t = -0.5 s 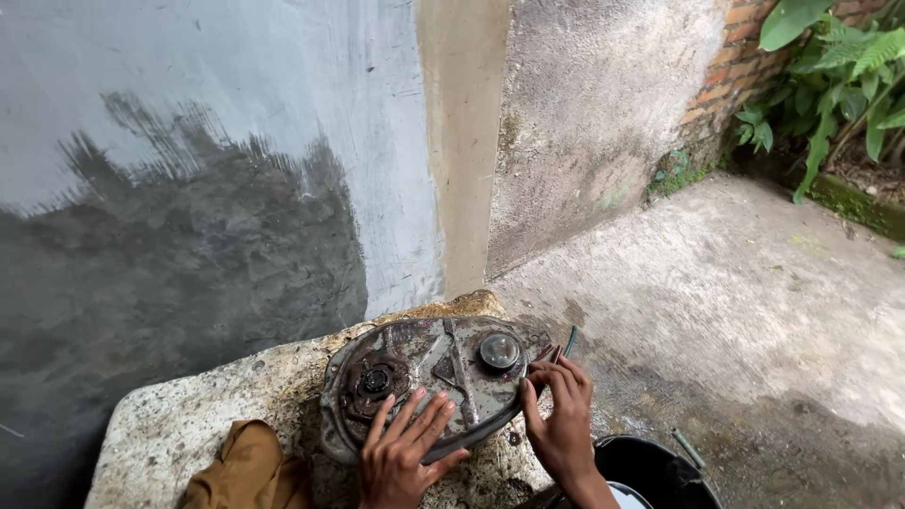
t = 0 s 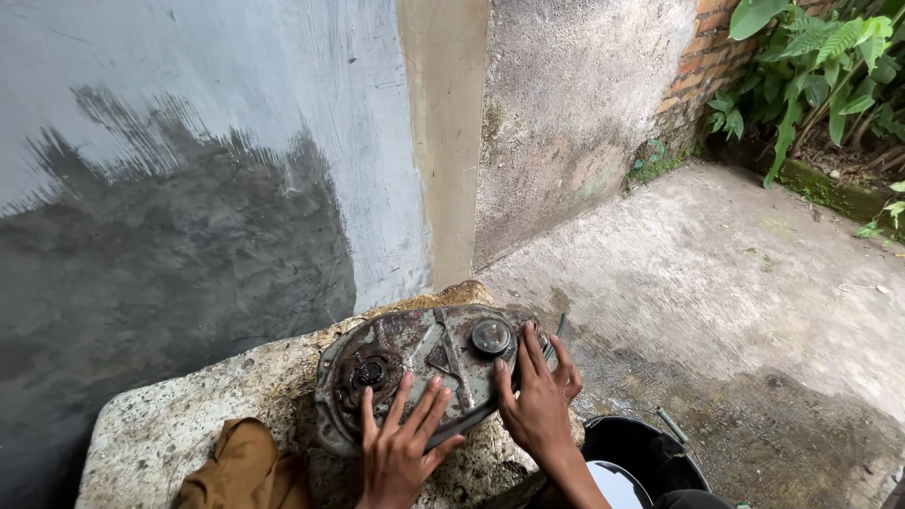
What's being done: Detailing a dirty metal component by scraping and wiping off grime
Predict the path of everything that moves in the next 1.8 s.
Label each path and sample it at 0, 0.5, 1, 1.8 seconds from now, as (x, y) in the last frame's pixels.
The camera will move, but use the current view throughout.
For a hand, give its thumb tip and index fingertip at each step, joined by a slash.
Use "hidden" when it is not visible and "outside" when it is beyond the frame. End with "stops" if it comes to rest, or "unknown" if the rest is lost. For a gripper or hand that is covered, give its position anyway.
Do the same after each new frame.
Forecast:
right hand: (498, 367)/(523, 334) (498, 356)/(520, 323) (493, 371)/(521, 336) (507, 350)/(521, 323)

